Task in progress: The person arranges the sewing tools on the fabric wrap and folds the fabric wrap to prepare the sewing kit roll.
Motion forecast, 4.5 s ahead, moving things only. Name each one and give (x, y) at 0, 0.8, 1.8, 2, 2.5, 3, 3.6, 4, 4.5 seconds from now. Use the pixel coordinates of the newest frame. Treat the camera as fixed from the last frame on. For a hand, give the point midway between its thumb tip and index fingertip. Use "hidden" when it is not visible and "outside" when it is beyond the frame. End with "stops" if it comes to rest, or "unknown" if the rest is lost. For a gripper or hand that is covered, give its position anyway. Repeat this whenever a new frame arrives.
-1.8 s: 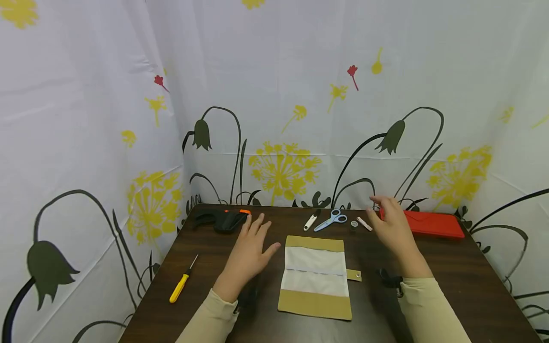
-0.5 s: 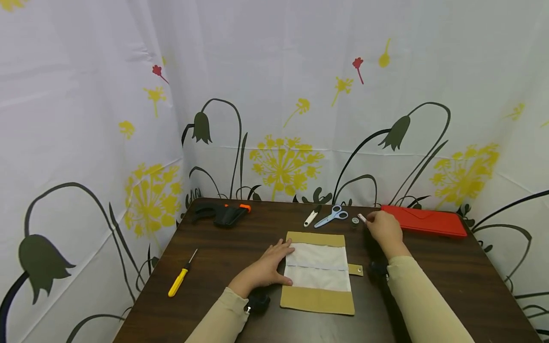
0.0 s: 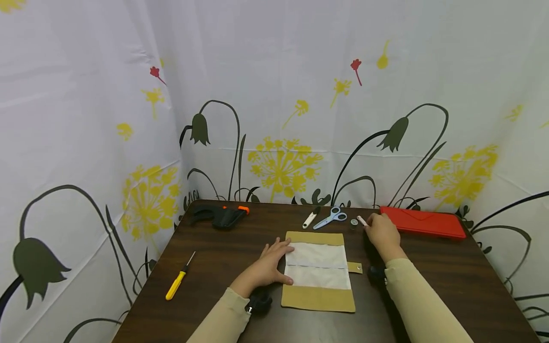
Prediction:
small pink and white seam ripper: (364, 223) (369, 221) (330, 224) (322, 227) (303, 238) (302, 243) (298, 253) stops
right hand: (356, 225) (362, 224) (321, 221) (313, 223) (293, 234) (292, 237) (288, 242) (287, 245) (286, 248)

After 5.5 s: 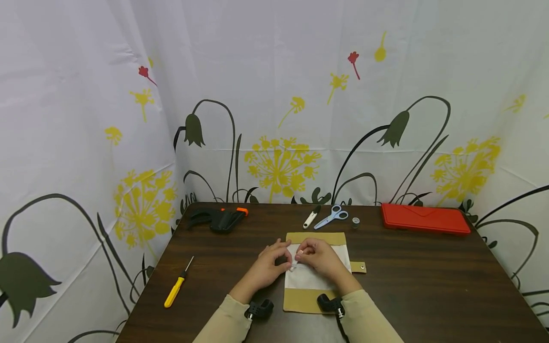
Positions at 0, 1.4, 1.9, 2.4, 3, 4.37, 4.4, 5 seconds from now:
right hand: (286, 253) (284, 253) (292, 242) (330, 221) (348, 214) (342, 226) stops

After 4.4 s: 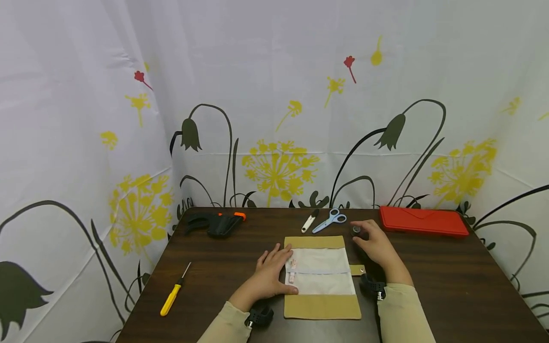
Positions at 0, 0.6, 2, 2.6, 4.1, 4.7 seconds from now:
dark green thread spool: (356, 231) (355, 235) (322, 239) (305, 263) (305, 264) (304, 267)
right hand: (341, 229) (340, 232) (314, 235) (295, 257) (295, 260) (293, 264)

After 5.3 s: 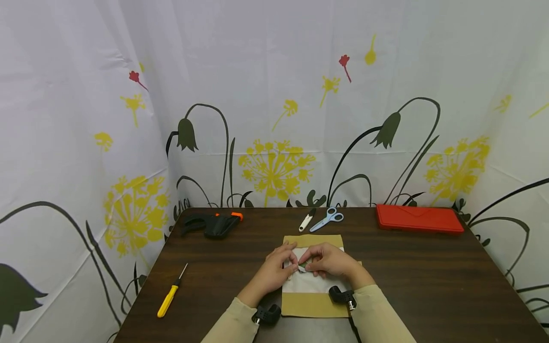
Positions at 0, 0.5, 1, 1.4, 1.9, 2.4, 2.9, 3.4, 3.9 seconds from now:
right hand: (292, 264) (292, 264) (291, 262) (292, 261) (292, 261) (296, 248) (317, 227) (328, 208) (326, 209)

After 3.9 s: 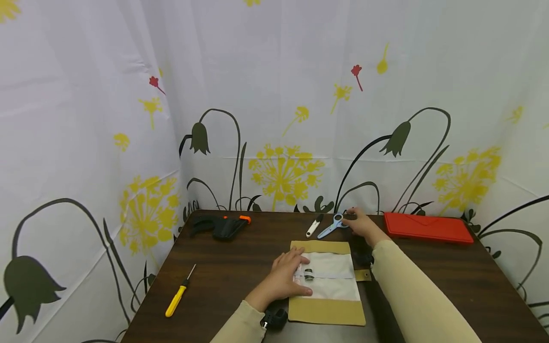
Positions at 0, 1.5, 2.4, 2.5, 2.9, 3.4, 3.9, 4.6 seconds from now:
light blue scissors: (335, 225) (336, 227) (339, 222) (341, 222) (347, 221) (343, 228) (333, 239) (330, 244)
right hand: (333, 214) (330, 223) (335, 220) (336, 218) (339, 213) (335, 217) (328, 229) (324, 232)

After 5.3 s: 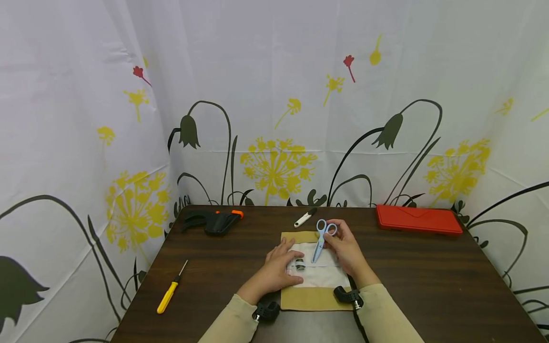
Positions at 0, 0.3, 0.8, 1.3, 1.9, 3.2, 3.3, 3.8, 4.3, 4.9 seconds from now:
light blue scissors: (322, 240) (320, 242) (315, 250) (313, 257) (312, 260) stops
right hand: (314, 227) (312, 230) (306, 236) (302, 242) (300, 244) (304, 241) (304, 239) (302, 225) (295, 218) (296, 217)

